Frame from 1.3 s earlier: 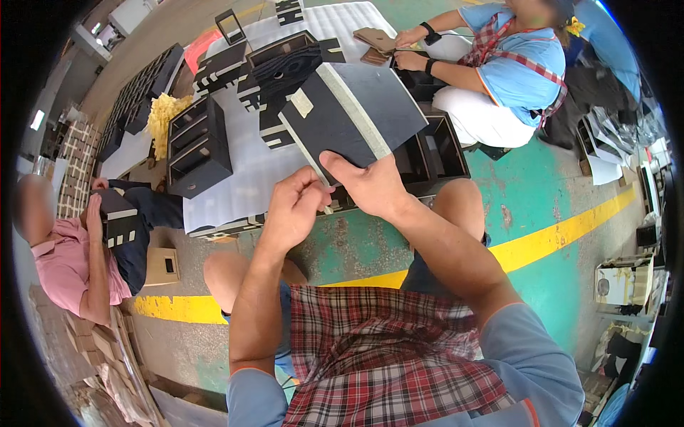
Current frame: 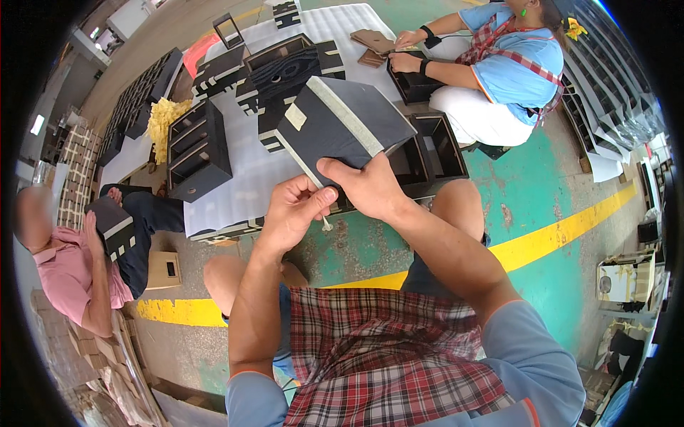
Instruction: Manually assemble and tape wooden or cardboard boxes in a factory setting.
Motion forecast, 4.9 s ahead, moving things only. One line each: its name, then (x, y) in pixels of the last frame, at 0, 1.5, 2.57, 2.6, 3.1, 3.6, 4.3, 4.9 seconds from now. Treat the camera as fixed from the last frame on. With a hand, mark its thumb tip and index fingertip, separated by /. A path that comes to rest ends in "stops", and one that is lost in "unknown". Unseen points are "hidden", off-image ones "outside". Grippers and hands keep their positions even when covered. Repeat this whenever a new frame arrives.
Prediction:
black wooden box: (344, 126) (342, 126) (354, 118) (350, 117) (325, 147) (329, 135) (318, 144) (323, 151)
crumpled masking tape strips: (325, 219) (338, 224) (140, 185) (137, 189) (272, 165) (273, 174) (266, 176) (291, 177)
left hand: (333, 190)/(331, 196) (334, 192)/(338, 206) (140, 201)/(146, 209) (127, 214)/(133, 220) (277, 161)/(272, 159) (288, 169)/(282, 168) (287, 167)/(267, 180) (293, 167)/(282, 176)
right hand: (324, 164)/(326, 153) (331, 164)/(331, 141) (368, 137)/(351, 110) (368, 134)/(351, 107) (326, 187)/(315, 149) (323, 190)/(319, 161) (325, 181)/(313, 149) (337, 121)/(327, 128)

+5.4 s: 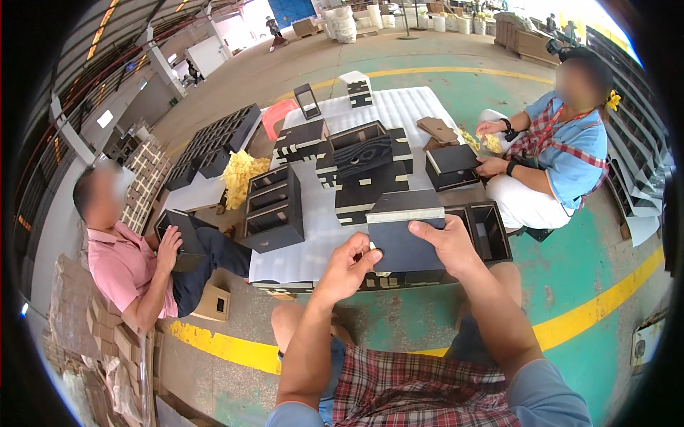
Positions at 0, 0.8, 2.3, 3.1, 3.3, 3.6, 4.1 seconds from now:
black wooden box: (406, 230) (409, 207) (428, 191) stops
crumpled masking tape strips: (370, 250) (341, 232) hidden (388, 288) stops
left hand: (380, 253)/(371, 254) (316, 235)/(320, 228) (405, 259)/(405, 261) (407, 259)/(404, 265) (410, 259)/(406, 263) stops
right hand: (412, 225)/(409, 222) (413, 229)/(412, 217) (415, 212)/(414, 203) (412, 217)/(408, 216) (413, 216)/(408, 214) (416, 214)/(412, 207) (415, 216)/(412, 209)

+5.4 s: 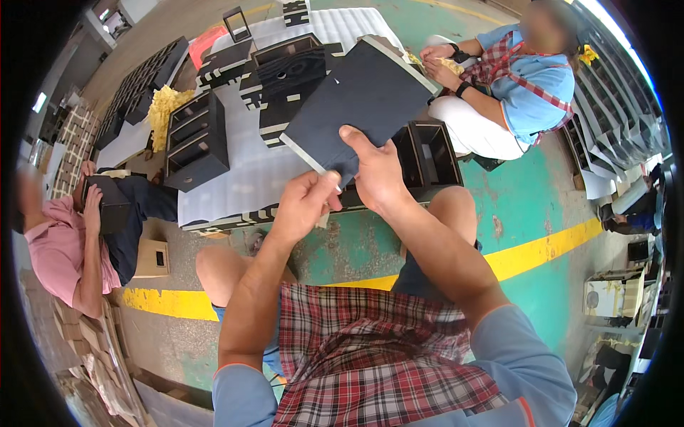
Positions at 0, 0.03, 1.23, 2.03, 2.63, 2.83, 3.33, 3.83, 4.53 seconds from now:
black wooden box: (358, 109) (359, 109) (353, 120) (358, 118) (364, 121) (363, 122) (394, 85) (328, 171) (336, 155)
crumpled masking tape strips: (324, 219) (323, 219) (324, 212) (333, 196) (294, 179) (262, 168) (151, 181) (209, 194) (273, 181)
left hand: (339, 178)/(338, 191) (339, 179)/(337, 191) (336, 182)/(326, 193) (340, 178)/(335, 182) (279, 164)/(274, 178) (237, 155)/(236, 168) (136, 200)/(139, 193) (223, 165)/(221, 167) (288, 170)/(280, 161)
right hand: (346, 129)/(344, 122) (346, 130)/(343, 123) (350, 122)/(344, 118) (357, 118)/(352, 114) (373, 111)/(366, 105) (373, 111)/(363, 107) (424, 101)/(404, 84) (342, 182)/(326, 154) (328, 192)/(311, 161)

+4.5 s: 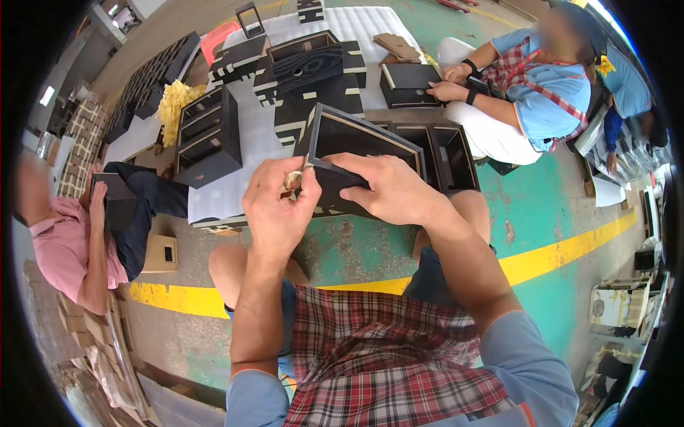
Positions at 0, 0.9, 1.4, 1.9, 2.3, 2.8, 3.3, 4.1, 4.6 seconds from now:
black wooden box: (358, 158) (358, 157) (357, 160) (355, 172) (361, 174) (353, 167) (350, 160) (350, 159) (367, 142)
crumpled masking tape strips: (292, 183) (285, 177) (274, 183) (280, 193) (281, 196) (281, 194) (225, 182) (291, 175) (278, 182)
left hand: (307, 171)/(300, 162) (314, 168)/(301, 166) (304, 174)/(297, 170) (313, 188)/(297, 174) (313, 190)/(302, 175) (306, 181)/(297, 182) (194, 167)/(198, 168) (274, 159)/(271, 162) (255, 166)/(255, 148)
right hand: (348, 195)/(331, 163) (344, 195)/(329, 165) (343, 199)/(330, 170) (341, 212)/(327, 183) (346, 213)/(334, 186) (344, 206)/(334, 177) (367, 185)/(358, 159) (366, 180)/(356, 150) (385, 155)/(382, 120)

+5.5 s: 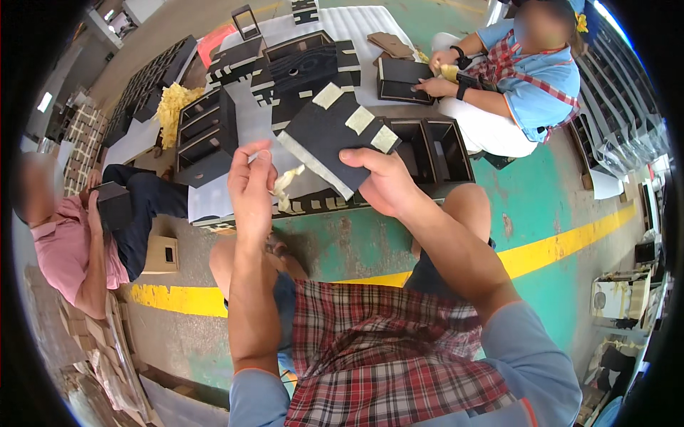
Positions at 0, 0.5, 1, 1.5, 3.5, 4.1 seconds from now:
black wooden box: (338, 136) (359, 126) (367, 127) (365, 125) (358, 124) (367, 124)
crumpled masking tape strips: (284, 183) (328, 192) (345, 206) (343, 206) (348, 210) (317, 179)
left hand: (269, 154)/(279, 147) (345, 190)/(340, 189) (342, 189)/(341, 191) (350, 180)/(341, 194) (344, 183)/(341, 199) (305, 171)/(305, 180)
right hand: (347, 154)/(332, 131) (348, 150)/(346, 142) (343, 159)/(343, 151) (344, 156)/(344, 154) (345, 157)/(343, 141) (359, 148)/(355, 126)

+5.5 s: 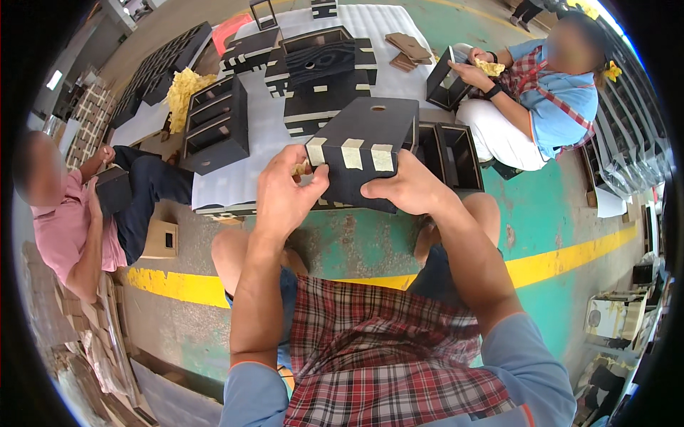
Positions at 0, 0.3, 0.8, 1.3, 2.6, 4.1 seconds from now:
crumpled masking tape strips: (302, 170) (304, 174) (297, 179) (316, 181) (332, 184) (317, 177)
left hand: (321, 168)/(309, 157) (318, 170)/(303, 167) (327, 179)/(309, 183) (313, 171)/(308, 176) (350, 178)/(343, 145) (344, 174)/(335, 164)
right hand: (368, 191)/(358, 170) (368, 194)/(357, 170) (376, 198)/(358, 177) (381, 202)/(366, 178) (361, 191)/(354, 178) (362, 194)/(358, 181)

